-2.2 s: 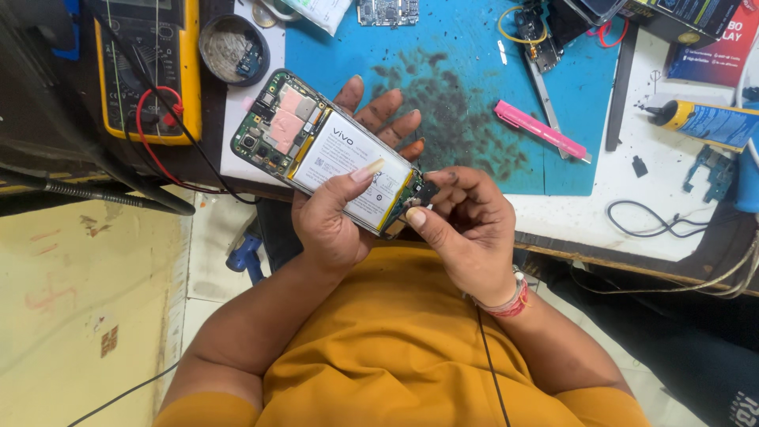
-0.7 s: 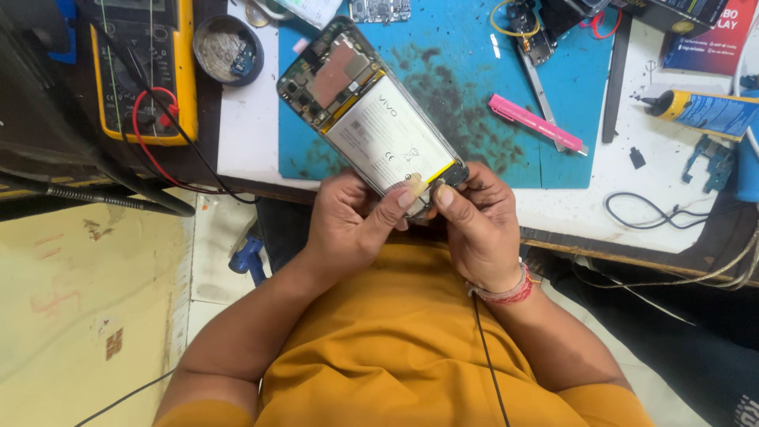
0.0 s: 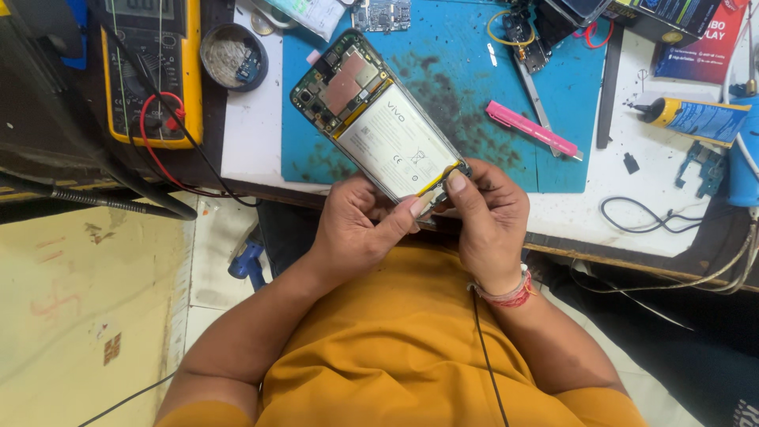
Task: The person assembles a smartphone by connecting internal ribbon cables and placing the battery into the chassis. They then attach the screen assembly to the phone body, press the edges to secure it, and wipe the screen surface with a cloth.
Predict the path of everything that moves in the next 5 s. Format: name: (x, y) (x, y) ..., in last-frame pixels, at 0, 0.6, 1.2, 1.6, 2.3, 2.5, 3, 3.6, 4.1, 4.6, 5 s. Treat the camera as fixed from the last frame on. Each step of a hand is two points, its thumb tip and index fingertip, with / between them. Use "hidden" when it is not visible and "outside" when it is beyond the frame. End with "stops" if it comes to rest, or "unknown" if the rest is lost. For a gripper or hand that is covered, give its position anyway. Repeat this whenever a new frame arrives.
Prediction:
opened Vivo smartphone: (377, 127) (376, 127) (389, 127) (386, 127) (386, 159) (374, 201) (400, 149) (415, 107) (403, 120) (531, 59) (625, 23)
left hand: (414, 205)/(423, 187) (420, 209)/(426, 191) (428, 216)/(436, 197) (426, 215)/(436, 195) (423, 259)/(427, 206) (388, 207)/(450, 159) (438, 205)/(444, 183) (426, 182)/(437, 156) (416, 187)/(427, 161) outside (208, 2)/outside
right hand: (459, 181)/(447, 168) (470, 182)/(454, 174) (475, 183)/(464, 180) (466, 190)/(458, 183) (473, 200)/(458, 186) (463, 220)/(420, 192) (487, 194)/(484, 176) (458, 187)/(456, 178) (447, 192)/(444, 175) (534, 136)/(527, 124) (586, 128)/(578, 115)

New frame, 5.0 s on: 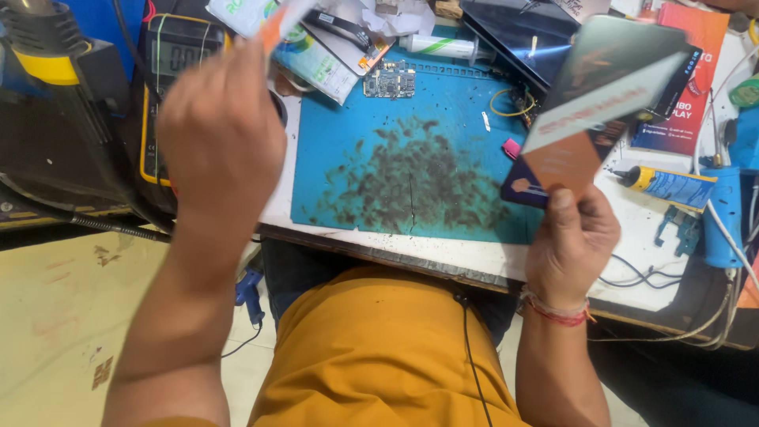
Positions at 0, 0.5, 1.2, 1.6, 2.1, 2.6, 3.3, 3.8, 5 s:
opened Vivo smartphone: (593, 113) (428, 176) (442, 184) (444, 193) (446, 195) (448, 195) (443, 191) stops
orange and white paper sleeve: (280, 24) (431, 157) (445, 189) stops
black motherboard cover with flap: (524, 107) (524, 107) (524, 107) (524, 107) (524, 107) (524, 107) (524, 107) (531, 106) (409, 195)
pink utility knife: (514, 151) (522, 157) (534, 177) stops
left hand: (249, 77)/(252, 50) (390, 228)/(360, 202) (399, 222)/(402, 130) (403, 226)/(408, 136) (418, 246)/(401, 187) (419, 240)/(400, 187) (425, 219)/(396, 174) (420, 211)/(398, 171) (347, 187)/(352, 164)
right hand: (564, 193)/(557, 181) (495, 196)/(484, 179) (455, 222)/(488, 151) (469, 231)/(495, 175) (453, 250)/(497, 195) (456, 244)/(496, 202) (544, 101)/(593, 37) (549, 106)/(552, 100) (411, 167)/(406, 147)

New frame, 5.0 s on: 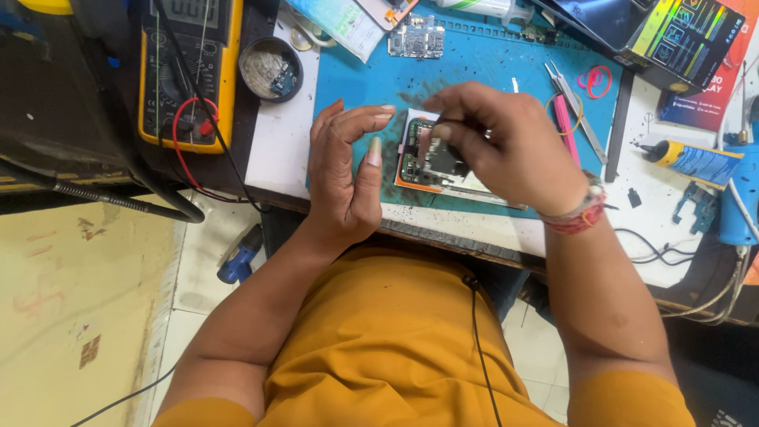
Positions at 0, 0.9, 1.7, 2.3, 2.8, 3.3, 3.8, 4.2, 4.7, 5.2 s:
black motherboard cover with flap: (453, 154) (437, 152) (447, 155) stops
glossy dark blue phone back cover: (593, 19) (593, 19) (593, 19) (589, 28) (697, 36) (715, 42) stops
red rubber band: hidden hidden hidden hidden (554, 72) (554, 72) (567, 75) (569, 74) (561, 80) (604, 73)
left hand: (372, 152)/(380, 124) (413, 195)/(422, 159) (423, 188)/(423, 155) (437, 195)/(416, 143) stops
right hand: (439, 133)/(435, 111) (435, 185)/(449, 133) (581, 92)/(615, 53) (603, 92)/(636, 57) (720, 37)/(707, 52) (580, 68)/(587, 66) (558, 106)/(575, 102) (551, 100)/(568, 107) (543, 105)/(567, 96) (631, 60)/(635, 57)

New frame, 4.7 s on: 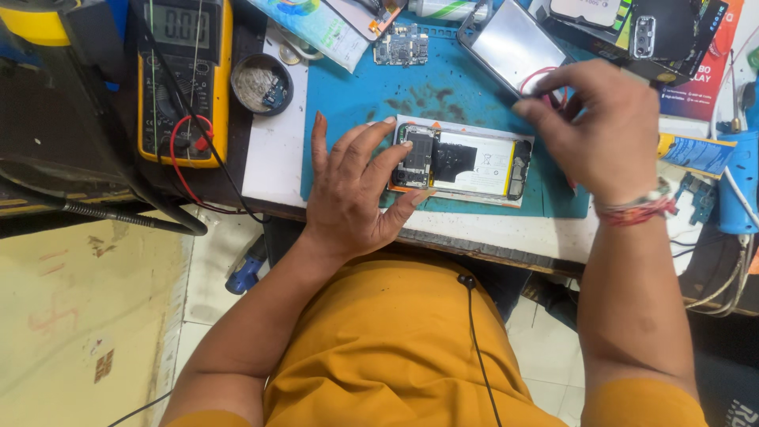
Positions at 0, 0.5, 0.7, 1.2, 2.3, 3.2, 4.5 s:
opened Vivo smartphone: (463, 163) (463, 163) (463, 163) (463, 163) (463, 163) (455, 165) (456, 179)
black motherboard cover with flap: (432, 158) (430, 158) (429, 159) (426, 161) hidden (414, 159) hidden
phone frame with silver plate: (519, 50) (519, 50) (519, 50) (585, 38) (473, 151) (459, 164) (456, 175)
red rubber band: (538, 82) (582, 73) (579, 84) (573, 111) stops
left hand: (427, 194)/(403, 149) (427, 195)/(403, 150) (426, 196)/(403, 150) (417, 189)/(400, 150) (449, 167)/(461, 152) (415, 203)/(420, 142) (431, 191)/(435, 162)
right hand: (524, 107)/(546, 98) (607, 59)/(610, 56) (588, 73)/(620, 30) (630, 40)/(615, 46) (491, 223)/(496, 157) (484, 210)/(477, 171) (477, 190)/(479, 169)

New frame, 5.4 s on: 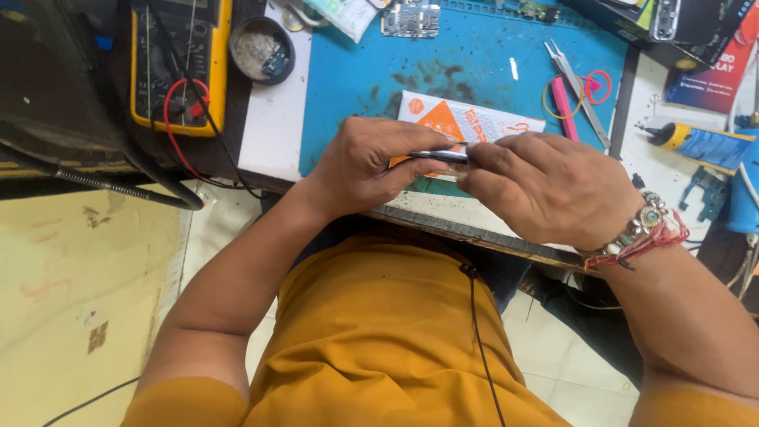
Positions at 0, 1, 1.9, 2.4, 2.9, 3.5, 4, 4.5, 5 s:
opened Vivo smartphone: (448, 155) (475, 154) (512, 177) (503, 187) (487, 188) (457, 149) (457, 147) (472, 148) (503, 124)
phone frame with silver plate: (448, 153) (476, 151) (513, 174) (504, 186) (488, 187) (458, 148) (457, 146) (473, 146) hidden
left hand: (440, 170)/(448, 145) (440, 162)/(457, 147) (475, 195)/(496, 149) (466, 188)/(485, 173) (459, 185)/(488, 175) (440, 153)/(446, 117) (430, 152)/(443, 137) (433, 145)/(440, 132) (433, 131)/(439, 116)
right hand: (485, 179)/(470, 166) (515, 160)/(504, 147) (551, 193)/(564, 170) (518, 186)/(531, 165) (524, 187)/(512, 160) (482, 162)/(481, 132) (495, 160)/(504, 131) (508, 159)/(524, 142) (565, 116)/(570, 91)

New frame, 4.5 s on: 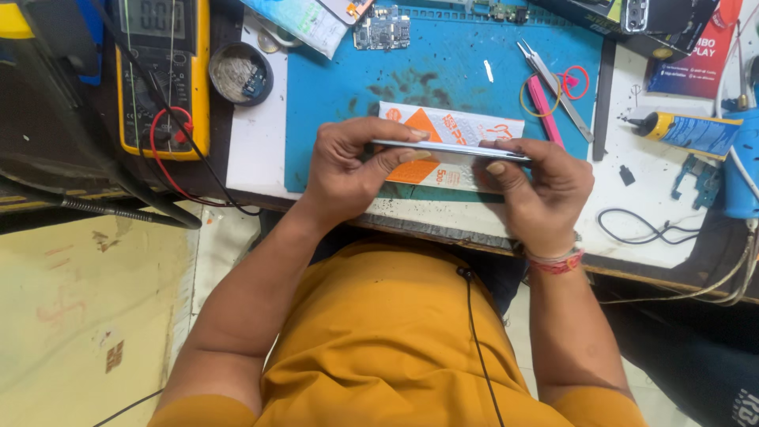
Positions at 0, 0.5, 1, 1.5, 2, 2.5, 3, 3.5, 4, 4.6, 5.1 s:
opened Vivo smartphone: (451, 151) (474, 127) (465, 153) (425, 123) (421, 127) (427, 125) (431, 133) (459, 136) (454, 146) stops
black motherboard cover with flap: hidden hidden hidden hidden hidden hidden hidden (418, 126) (406, 148) stops
phone frame with silver plate: (451, 148) hidden hidden hidden (441, 124) (448, 129) (453, 133) (459, 136) (456, 146) stops
left hand: (410, 151)/(415, 138) (406, 138)/(411, 123) (440, 163)/(451, 155) (405, 141)/(420, 122) (398, 141)/(412, 115) (410, 141)/(421, 134) (421, 146)/(437, 136) (392, 153)/(358, 85) (424, 198)/(408, 88) (419, 198)/(389, 89) (418, 186)/(400, 97)
right hand: (488, 158)/(503, 141) (531, 115)/(535, 88) (490, 113)/(499, 76) (449, 164)/(452, 126) (454, 198)/(480, 164) (449, 198)/(455, 166) (440, 196)/(434, 181) (506, 161)/(500, 135) (570, 147)/(584, 126) (545, 145)/(557, 131) (640, 140)/(653, 122)

